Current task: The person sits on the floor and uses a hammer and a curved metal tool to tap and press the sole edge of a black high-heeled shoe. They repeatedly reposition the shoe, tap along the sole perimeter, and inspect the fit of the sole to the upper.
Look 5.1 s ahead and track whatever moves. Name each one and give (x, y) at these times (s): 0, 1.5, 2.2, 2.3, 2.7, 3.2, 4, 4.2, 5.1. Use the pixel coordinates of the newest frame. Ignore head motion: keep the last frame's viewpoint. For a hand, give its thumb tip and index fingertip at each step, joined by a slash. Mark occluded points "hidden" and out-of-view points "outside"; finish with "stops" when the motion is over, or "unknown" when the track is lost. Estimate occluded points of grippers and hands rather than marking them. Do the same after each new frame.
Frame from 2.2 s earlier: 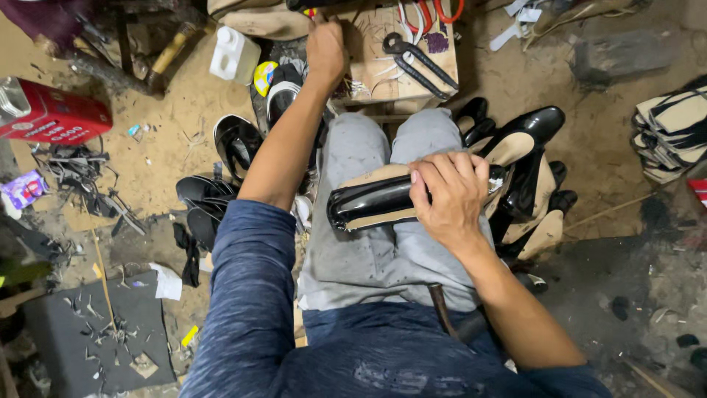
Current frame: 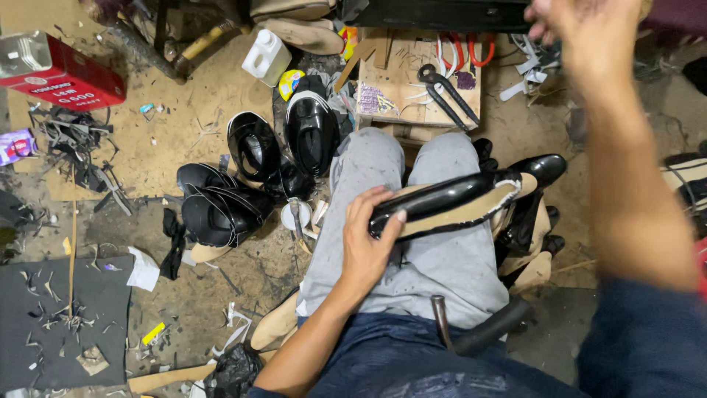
black glossy shoe with tan insole on a last: (444, 206) (442, 218) (454, 185) (455, 185) (457, 185) (457, 181) (456, 181) (460, 182) (453, 182)
cobbler's hammer with black handle: (477, 332) (477, 332) (636, 389) (551, 286) (512, 233) (566, 217) (466, 200) (445, 215) (459, 363)
left hand: (402, 219)/(392, 199) (388, 209)/(376, 187) (404, 174)/(387, 160) (403, 173)/(386, 158) (406, 173)/(389, 162) (404, 168)/(388, 153) (366, 165)/(389, 149) (365, 165)/(387, 147) (416, 208)/(421, 159)
right hand: (562, 10)/(564, 7) (473, 283)/(481, 283) (530, 354)/(556, 320) (475, 286)/(496, 258) (486, 256)/(509, 232) (535, 232)/(534, 233) (454, 236)/(460, 230) (439, 236)/(445, 222) (485, 333)/(492, 328)

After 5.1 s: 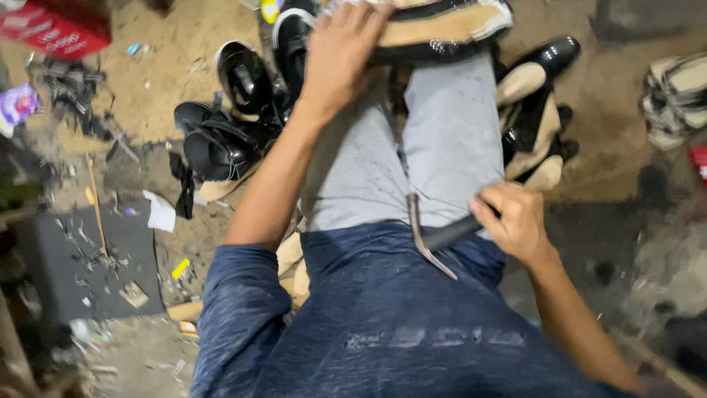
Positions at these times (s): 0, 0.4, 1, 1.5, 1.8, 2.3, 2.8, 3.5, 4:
black glossy shoe with tan insole on a last: (425, 29) (567, 152) hidden hidden hidden hidden hidden hidden hidden
cobbler's hammer with black handle: (447, 234) (445, 210) stops
beige shoe last: hidden hidden hidden (285, 256) (285, 256) (273, 259) (262, 257) (261, 90) (379, 82)
left hand: (391, 70)/(388, 1) (503, 141)/(515, 99) (358, 96)/(360, 79) (334, 125)/(324, 105) (282, 222)/(278, 216) (254, 251)/(271, 253) (240, 248)/(252, 248) (248, 168)/(213, 106) (446, 111)/(452, 22)
right hand: (469, 197)/(476, 192) (572, 168)/(576, 138) (529, 210)/(528, 206) (494, 108)/(487, 99) (374, 167)/(371, 163) (355, 173)/(357, 171) (345, 164)/(346, 159) (360, 119)/(359, 100) (467, 72)/(464, 61)

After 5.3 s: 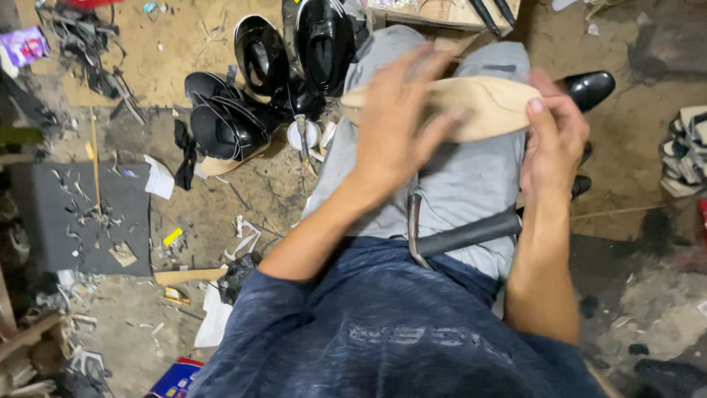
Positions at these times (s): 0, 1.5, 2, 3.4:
beige shoe last: (447, 107) (429, 100) stops
stack of black shoe uppers: (325, 44) (284, 48) (329, 68) (238, 95)
left hand: (443, 116)/(432, 52) (265, 107)/(250, 77) (299, 178)/(282, 134) (236, 136)/(213, 120)
right hand: (533, 105)/(533, 108) (517, 60)/(532, 39) (346, 105)/(346, 47) (582, 172)/(593, 131)

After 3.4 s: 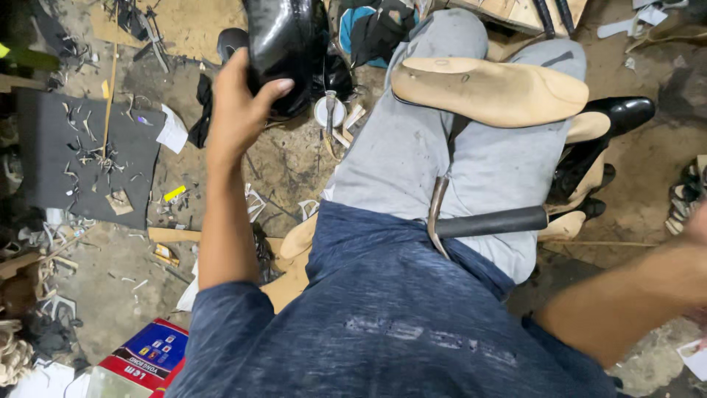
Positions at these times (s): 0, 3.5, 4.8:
stack of black shoe uppers: (287, 50) (373, 40) (373, 40)
black shoe upper with white toe edge: hidden outside (504, 88)
left hand: (289, 84)/(268, 62) outside (395, 73)/(400, 47)
right hand: (706, 163)/outside (605, 162)/(601, 146) (579, 94)/(584, 100)

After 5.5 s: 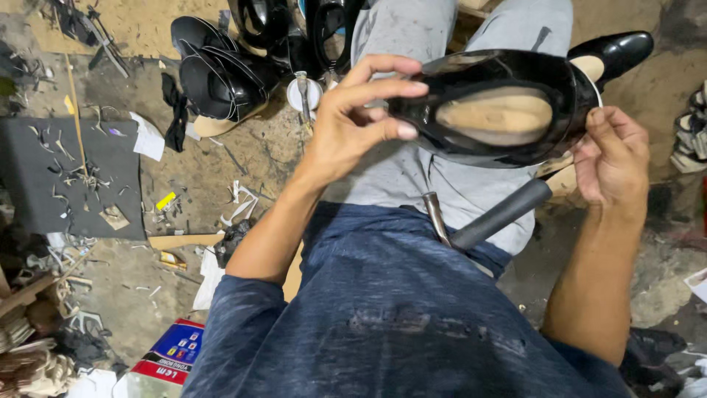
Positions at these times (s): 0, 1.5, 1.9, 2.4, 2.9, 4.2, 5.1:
beige shoe last: (495, 113) (502, 120) (501, 119) (495, 116) (497, 114) (492, 112) (458, 99)
black shoe upper with white toe edge: (497, 108) (498, 109) (497, 107) (489, 105) (493, 103) (494, 101) (484, 101)
left hand: (412, 133)/(421, 90) (423, 150)/(430, 110) (422, 147)/(424, 109) (410, 142)/(414, 100) (415, 137)/(416, 99) (406, 132)/(406, 97) (526, 173)/(567, 109)
right hand: (598, 116)/(594, 124) (595, 109)/(598, 114) (590, 108)/(598, 112) (589, 103)/(589, 111) (591, 105)/(596, 111) (585, 100)/(589, 108) (603, 110)/(599, 120)

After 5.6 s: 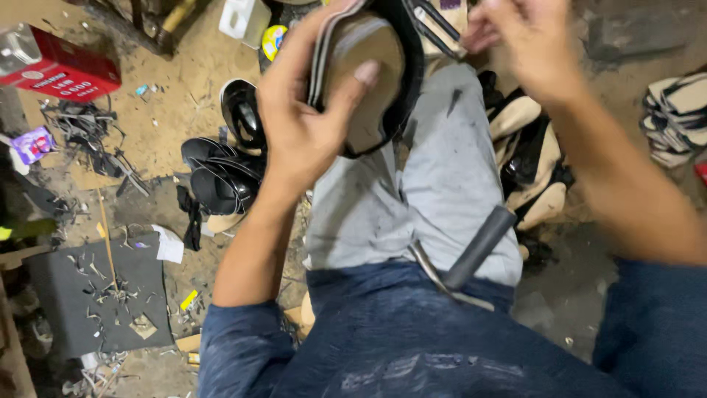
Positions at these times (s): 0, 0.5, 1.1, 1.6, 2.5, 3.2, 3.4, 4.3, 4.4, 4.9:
beige shoe last: (365, 83) (329, 30) (412, 89) (404, 135) (406, 46) (401, 96) (397, 96) (408, 174) (405, 169) (413, 166)
black shoe upper with white toe edge: (370, 75) (332, 22) (422, 82) (436, 157) (417, 35) (413, 85) (410, 88) (414, 167) (412, 164) (419, 162)
metal lasting pincers with black handles: (436, 28) outside (562, 131) (519, 197) (432, 54) (428, 106) (428, 111) (433, 150) (432, 144) (431, 251)
left hand: (369, 81)/(351, 22) (329, 16)/outside (418, 89)/(417, 40) (437, 167)/(459, 136) (409, 42)/outside (411, 65)/(430, 29) (409, 41)/(408, 28) (415, 146)/(408, 82) (416, 148)/(415, 92) (423, 162)/(408, 101)
right hand: outside/(472, 11) outside (541, 152)/(536, 137) (489, 222)/(500, 210) (419, 80)/(437, 77) (420, 123)/(441, 118) (430, 135)/(448, 124) (440, 163)/(450, 152) (445, 165)/(450, 152) (443, 245)/(445, 251)

